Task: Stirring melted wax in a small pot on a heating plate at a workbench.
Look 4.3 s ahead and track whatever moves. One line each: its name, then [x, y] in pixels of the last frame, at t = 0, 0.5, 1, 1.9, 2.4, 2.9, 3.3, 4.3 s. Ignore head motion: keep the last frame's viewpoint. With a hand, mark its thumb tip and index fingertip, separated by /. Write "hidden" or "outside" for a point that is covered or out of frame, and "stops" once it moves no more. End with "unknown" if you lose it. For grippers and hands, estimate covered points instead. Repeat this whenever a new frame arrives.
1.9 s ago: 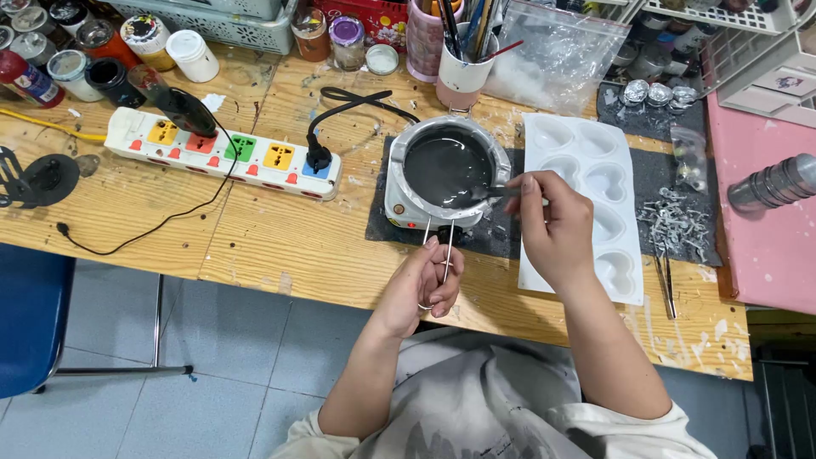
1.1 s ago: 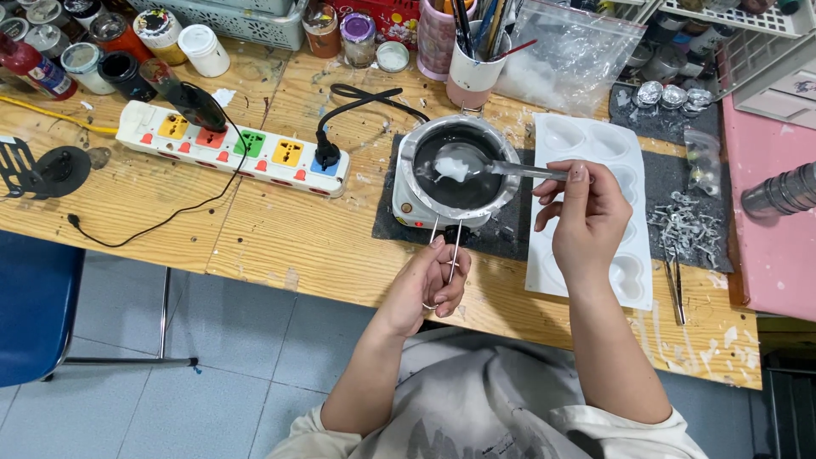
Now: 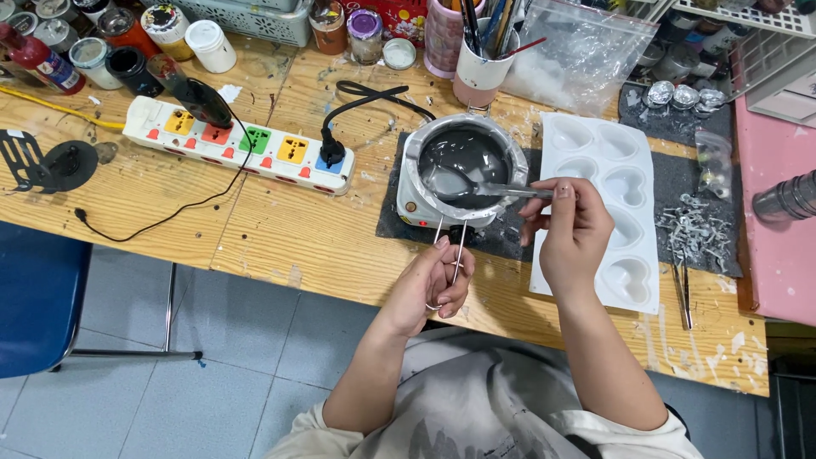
metal spoon: [500, 190] [511, 204] [511, 204] [513, 206] [511, 198] [675, 200] [778, 234] [501, 174]
right hand: [563, 185]/[538, 190] [579, 212]/[554, 212] [577, 224]/[557, 218] [577, 228]/[556, 220] [589, 196]/[561, 201] [784, 240]/[748, 236] [804, 262]/[790, 257] [544, 159]/[524, 162]

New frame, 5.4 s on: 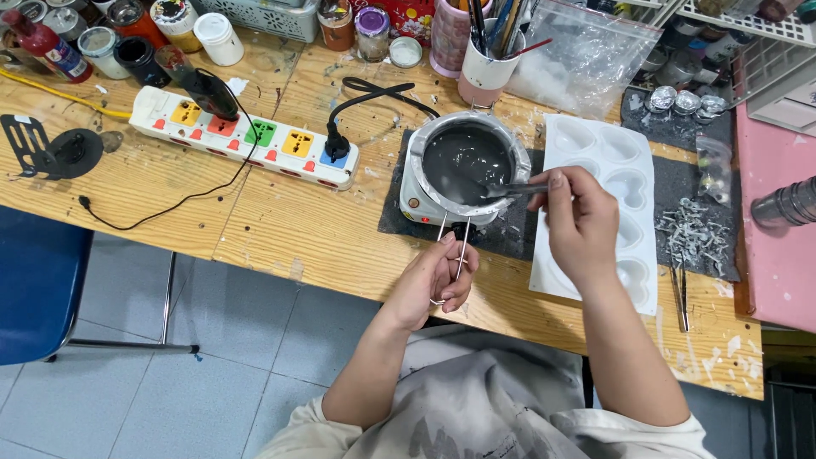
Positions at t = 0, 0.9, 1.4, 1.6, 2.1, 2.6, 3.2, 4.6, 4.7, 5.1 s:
metal spoon: [506, 190] [526, 148] [501, 186] [500, 187] [521, 162] [501, 181] [521, 171] [501, 186] [501, 185] [525, 158]
right hand: [549, 177]/[534, 185] [568, 161]/[557, 160] [549, 179]/[530, 184] [567, 185]/[542, 187] [548, 169]/[540, 166] [566, 171]/[544, 175] [552, 171]/[544, 175] [552, 177]/[534, 180] [561, 174]/[540, 179] [562, 168]/[551, 169]

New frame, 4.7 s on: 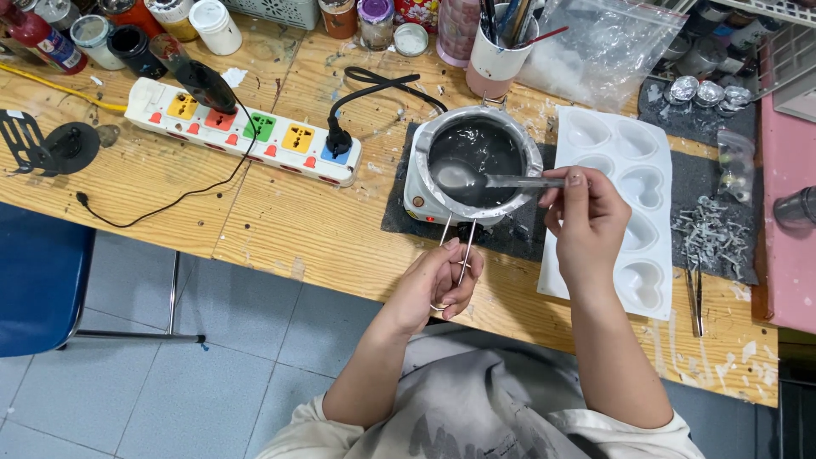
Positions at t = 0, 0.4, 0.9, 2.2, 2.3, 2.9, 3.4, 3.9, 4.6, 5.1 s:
metal spoon: [507, 181] [533, 155] [508, 169] [520, 139] [515, 135] [545, 160] [522, 194] [530, 144] [500, 161] [520, 125]
left hand: [449, 238]/[473, 274] [449, 236]/[473, 273] [451, 237]/[474, 274] [444, 234]/[478, 271] [440, 233]/[472, 272] [442, 231]/[459, 272] [443, 231]/[461, 273] [445, 232]/[464, 273] [402, 230]/[436, 227] [384, 197]/[393, 187]
right hand: [571, 171]/[549, 176] [572, 166]/[561, 166] [578, 159]/[554, 162] [550, 138]/[542, 132] [545, 136]/[533, 130] [586, 167]/[587, 166] [550, 190]/[550, 193] [555, 144]/[565, 140] [525, 156]/[518, 153] [529, 110]/[540, 106]

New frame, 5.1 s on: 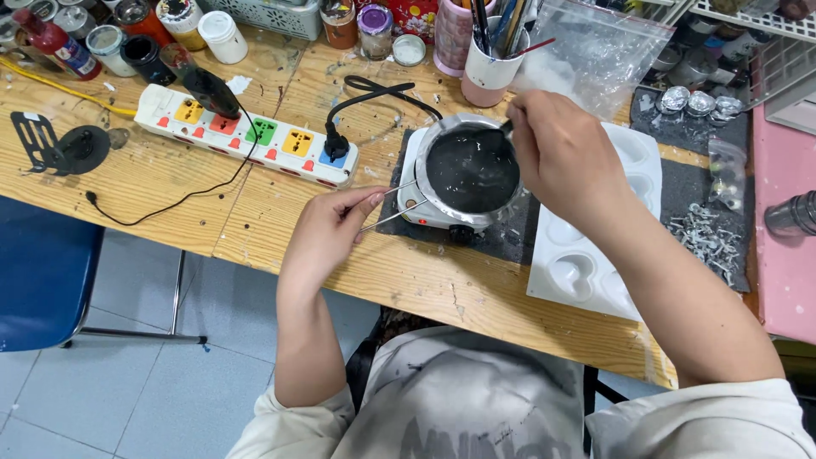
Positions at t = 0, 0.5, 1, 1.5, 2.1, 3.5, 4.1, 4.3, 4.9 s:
small metal melting pot with wire handle: [472, 170] [474, 173] [478, 174] [480, 173] [470, 167] [460, 157] [457, 158] [459, 160] [471, 162]
metal spoon: [504, 131] [462, 156] [514, 131] [452, 130] [456, 195] [505, 105] [514, 159] [517, 127] [515, 161]
left hand: [377, 200]/[387, 190] [377, 194]/[387, 185] [380, 191]/[383, 184] [382, 191]/[388, 184] [378, 189]/[384, 185] [380, 200]/[383, 193] [383, 208]/[388, 204] [393, 220]/[398, 216] [422, 261]/[445, 239]
right hand: [512, 117]/[522, 114] [496, 163]/[473, 153] [524, 117]/[521, 110] [442, 102]/[449, 94] [511, 194]/[470, 195] [553, 105]/[545, 104] [550, 152]/[548, 147] [553, 122]/[549, 118] [541, 159]/[547, 153]

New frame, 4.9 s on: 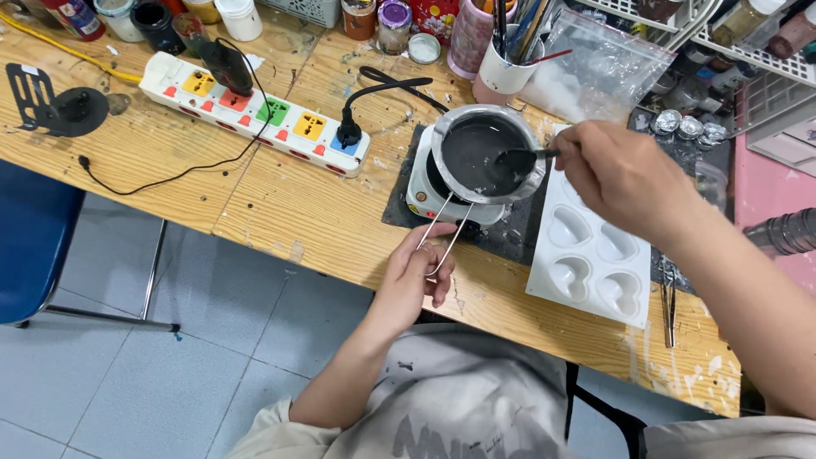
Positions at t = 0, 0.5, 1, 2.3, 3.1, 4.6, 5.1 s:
metal spoon: [535, 154] [535, 131] [542, 139] [532, 160] [536, 128] [500, 99] [531, 133]
left hand: [431, 248]/[454, 229] [454, 251]/[487, 257] [466, 216]/[476, 251] [484, 222]/[506, 255] [487, 221]/[512, 253] [470, 218]/[495, 251] [460, 217]/[486, 252]
right hand: [561, 154]/[567, 148] [576, 134]/[574, 125] [580, 136]/[578, 131] [582, 163]/[579, 163] [584, 120]/[579, 119] [513, 72]/[522, 71] [551, 124]/[554, 121]

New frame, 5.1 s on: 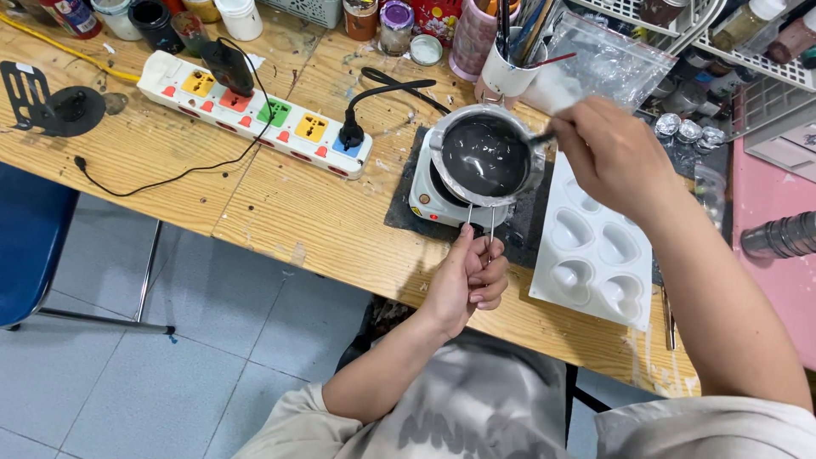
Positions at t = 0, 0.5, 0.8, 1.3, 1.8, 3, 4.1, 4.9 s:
metal spoon: [537, 140] [524, 131] [536, 150] [532, 139] [521, 179] [486, 122] [508, 106] [477, 186]
left hand: [464, 224]/[489, 259] [464, 225]/[492, 260] [466, 225]/[489, 260] [466, 225]/[491, 261] [467, 224]/[492, 259] [404, 196]/[425, 180] [393, 193]/[418, 179] [394, 190]/[416, 180]
right hand: [557, 132]/[560, 128] [563, 137]/[556, 131] [575, 153]/[567, 145] [585, 140]/[570, 139] [548, 178]/[552, 178] [509, 107]/[502, 98] [512, 73]/[525, 78] [546, 199]/[496, 194]

